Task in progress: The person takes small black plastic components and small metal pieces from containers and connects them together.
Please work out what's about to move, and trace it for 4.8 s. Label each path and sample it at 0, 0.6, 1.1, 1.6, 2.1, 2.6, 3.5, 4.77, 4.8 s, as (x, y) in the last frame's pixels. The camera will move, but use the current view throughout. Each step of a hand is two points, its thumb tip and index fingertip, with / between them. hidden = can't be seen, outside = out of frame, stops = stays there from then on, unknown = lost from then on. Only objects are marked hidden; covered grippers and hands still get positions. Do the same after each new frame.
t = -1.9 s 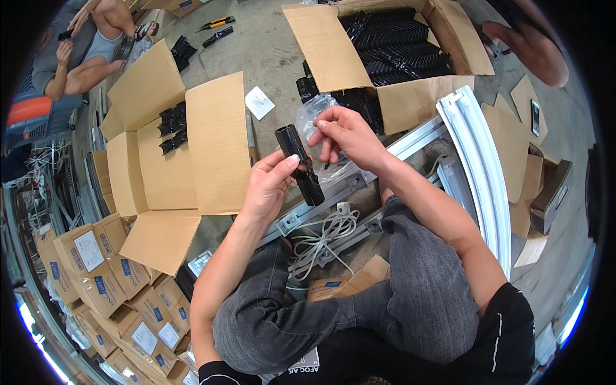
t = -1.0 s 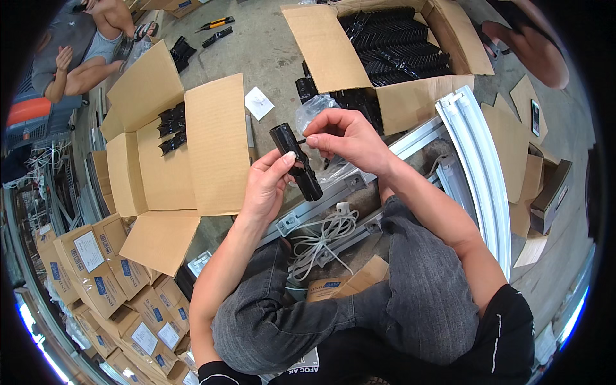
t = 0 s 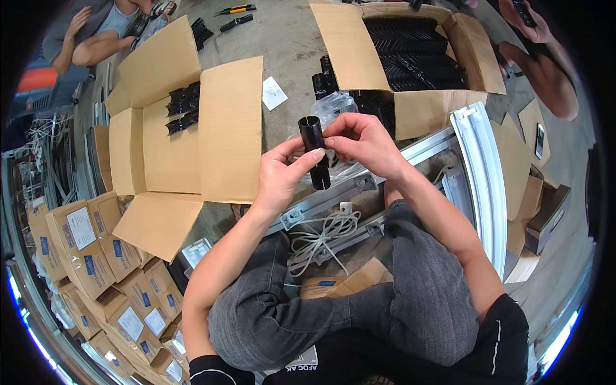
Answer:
black tubular clamp connector: (315, 153) (315, 151) (318, 167) (292, 159) (277, 158) (285, 158) (278, 162) (290, 153) (290, 153)
left hand: (319, 154)/(317, 139) (320, 160)/(311, 146) (321, 167)/(325, 155) (291, 154)/(302, 140) (281, 150)/(291, 140) (286, 152)/(296, 144) (283, 155)/(292, 149) (296, 154)/(293, 135) (296, 154)/(293, 136)
right hand: (328, 142)/(326, 140) (317, 145)/(323, 135) (327, 142)/(322, 138) (309, 136)/(308, 144) (304, 165)/(300, 168) (307, 176)/(304, 176) (307, 161)/(303, 158) (316, 135)/(312, 134) (315, 136)/(311, 135)

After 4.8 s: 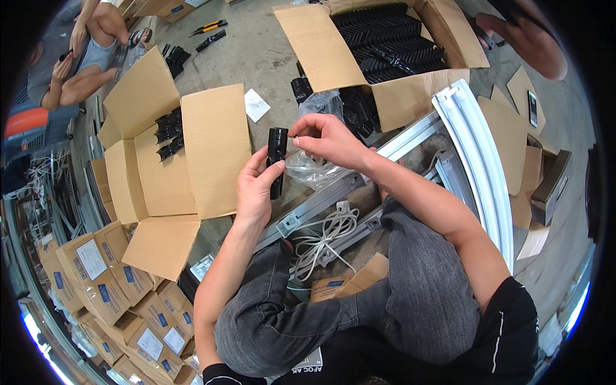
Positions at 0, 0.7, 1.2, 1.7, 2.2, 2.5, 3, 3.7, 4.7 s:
small metal nut: (291, 137) (286, 154) (288, 152) (287, 153) (289, 153) (289, 152) (289, 153) (288, 154) hidden
right hand: (297, 143)/(293, 142) (289, 158)/(292, 151) (292, 158)/(292, 147) (292, 159)/(295, 151) (288, 159)/(299, 154) (287, 155)/(297, 148) (290, 160)/(296, 147) (288, 157)/(298, 150) (297, 165)/(293, 153)

